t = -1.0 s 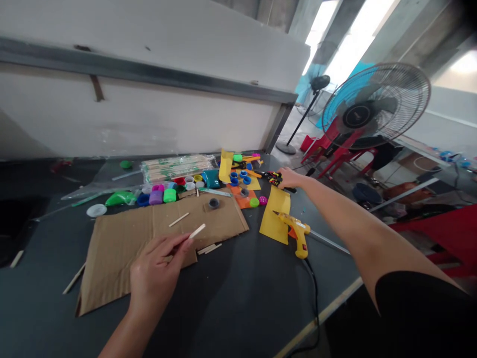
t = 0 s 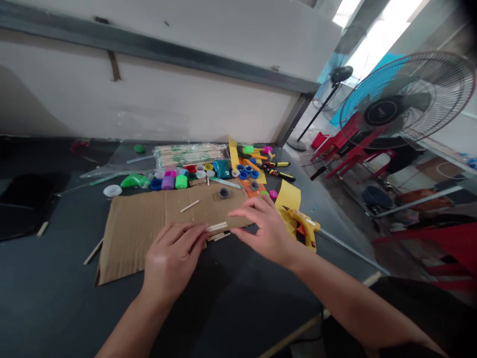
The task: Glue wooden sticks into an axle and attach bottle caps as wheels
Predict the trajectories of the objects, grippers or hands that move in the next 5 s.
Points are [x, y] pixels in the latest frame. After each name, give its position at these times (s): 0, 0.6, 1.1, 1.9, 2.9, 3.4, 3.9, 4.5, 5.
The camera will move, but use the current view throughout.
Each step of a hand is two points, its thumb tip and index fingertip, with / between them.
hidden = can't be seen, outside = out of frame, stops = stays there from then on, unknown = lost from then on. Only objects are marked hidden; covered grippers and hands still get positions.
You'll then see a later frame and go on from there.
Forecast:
wide wooden stick piece: [216, 228] [210, 226] [211, 226] [210, 225] [211, 218] [204, 201] [193, 208] [191, 215] [204, 222]
thin wooden stick piece: [190, 206] [190, 206] [190, 206] [190, 206] [190, 206] [187, 210] [180, 204] [187, 208] [194, 208]
left hand: [205, 234]/[207, 228] [200, 233]/[204, 223] [197, 230]/[206, 228] [198, 230]/[201, 222] [182, 218]/[180, 202] [177, 214]/[180, 217] [166, 212]/[170, 211] [176, 213]/[179, 214] [182, 214]/[185, 215]
right hand: [233, 229]/[230, 218] [217, 226]/[218, 223] [216, 226]/[218, 224] [219, 225]/[217, 222] [226, 217]/[224, 217] [214, 204]/[213, 204] [205, 207]/[203, 207] [201, 211]/[201, 211] [215, 218]/[213, 219]

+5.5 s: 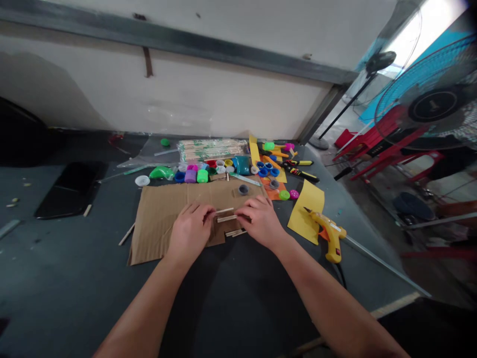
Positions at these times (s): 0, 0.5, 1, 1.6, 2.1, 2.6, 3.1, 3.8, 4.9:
thin wooden stick piece: [224, 211] [229, 213] [228, 216] [233, 211] [241, 195] [228, 212] [228, 214] [225, 208] [224, 208]
left hand: [212, 213]/[214, 214] [219, 214]/[221, 214] [217, 222]/[216, 222] [222, 217]/[218, 218] [219, 213]/[216, 212] [219, 214]/[217, 213] [220, 214]/[217, 213] [218, 211]/[214, 210] [212, 209]/[212, 212]
right hand: [238, 215]/[235, 215] [235, 213]/[233, 214] [235, 216]/[234, 217] [239, 213]/[239, 213] [248, 200]/[244, 201] [241, 210]/[234, 210] [239, 213]/[233, 215] [236, 212]/[234, 208] [232, 216]/[235, 202]

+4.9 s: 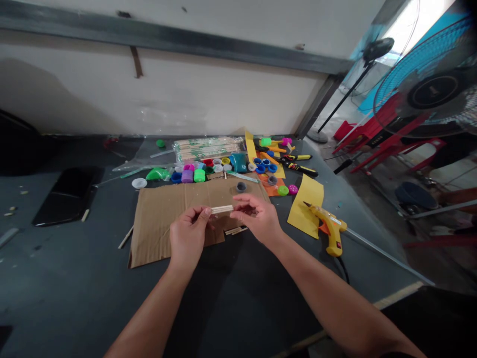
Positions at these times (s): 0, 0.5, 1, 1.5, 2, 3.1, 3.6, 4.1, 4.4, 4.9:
wide wooden stick piece: [221, 210] [218, 208] [216, 207] [217, 207] [221, 213] [226, 208] [248, 219] [219, 209] [217, 210] [223, 211]
thin wooden stick piece: [221, 207] [218, 205] [216, 204] [217, 204] [230, 199] stops
yellow hot glue gun: [329, 223] [329, 223] [329, 223] [329, 223] [329, 223] [330, 221] [352, 219] [273, 193] [255, 203] [264, 206]
left hand: [210, 209]/[210, 211] [206, 208]/[207, 209] [205, 207]/[204, 209] [207, 206]/[207, 210] [210, 209]/[210, 214] [217, 211]/[212, 211] [241, 220]/[233, 218] [211, 209]/[209, 211] [205, 214]/[208, 212] [211, 217]/[214, 216]
right hand: [230, 214]/[232, 200] [243, 203]/[237, 206] [241, 203]/[236, 207] [234, 209]/[232, 196] [242, 200]/[241, 203] [332, 238]/[339, 245] [347, 241]/[343, 232] [268, 209]/[259, 204] [255, 211]/[246, 217] [253, 226]/[248, 220]

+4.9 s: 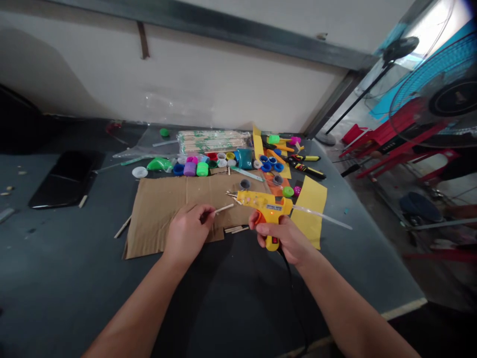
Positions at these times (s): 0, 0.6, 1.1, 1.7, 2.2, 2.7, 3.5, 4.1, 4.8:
yellow hot glue gun: [268, 207] [250, 223] [249, 223] [250, 222] [256, 216] [259, 213] [253, 219] [257, 214] [251, 221]
right hand: [256, 226]/[250, 220] [242, 234]/[245, 243] [241, 234]/[246, 246] [242, 232]/[246, 242] [246, 226]/[253, 237] [249, 223]/[258, 236] [244, 228]/[250, 240] [248, 222]/[256, 234] [242, 232]/[247, 244]

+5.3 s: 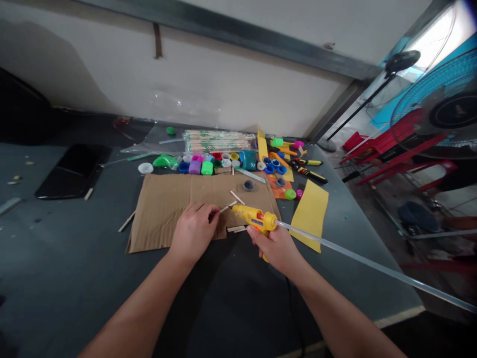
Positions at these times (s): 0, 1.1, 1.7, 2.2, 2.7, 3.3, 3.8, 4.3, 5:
wide wooden stick piece: [228, 206] [228, 206] [223, 201] [218, 196] [218, 194] [220, 197] [216, 198] [225, 210] [225, 210]
thin wooden stick piece: [237, 197] [237, 197] [237, 197] [237, 197] [237, 197] [237, 197] [237, 197] [241, 194] [226, 208]
yellow hot glue gun: [256, 219] [271, 208] [275, 199] [319, 216] [325, 226] [329, 230] stops
left hand: [217, 212]/[218, 215] [216, 212]/[218, 214] [213, 209]/[215, 209] [210, 202]/[209, 204] [210, 203]/[205, 203] [212, 204]/[207, 203] [207, 204]/[205, 205] [213, 211]/[214, 212] [214, 210]/[215, 211]
right hand: [248, 228]/[253, 241] [263, 212]/[257, 220] [281, 209]/[264, 205] [320, 229]/[315, 225] [329, 240]/[331, 249] [335, 236]/[344, 234] [242, 200]/[241, 203] [245, 201]/[245, 200] [235, 207]/[232, 208]

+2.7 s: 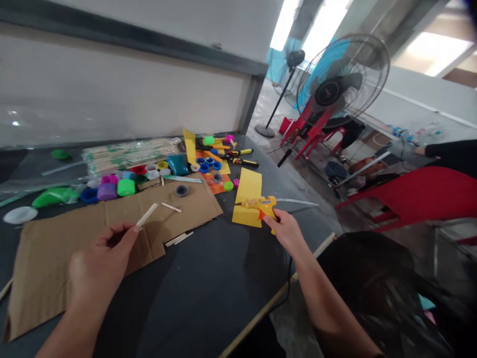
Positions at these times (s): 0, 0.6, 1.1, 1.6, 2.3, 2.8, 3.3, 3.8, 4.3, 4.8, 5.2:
wide wooden stick piece: [147, 216] [151, 218] [141, 221] [157, 231] stops
thin wooden stick piece: [171, 207] [171, 207] [173, 211] [174, 207] [160, 227] stops
left hand: [135, 230]/[133, 231] [138, 229]/[136, 231] [127, 233]/[130, 235] [140, 238]/[146, 237] [143, 236]/[147, 235] stops
right hand: [266, 217]/[270, 224] [268, 213]/[275, 208] [177, 212]/[178, 215] [178, 212]/[178, 211] [168, 223]/[167, 224] [167, 223]/[166, 226] [167, 223]/[167, 227] [168, 223]/[166, 227] [168, 223]/[167, 228] [168, 224]/[166, 228] [170, 218]/[163, 221]

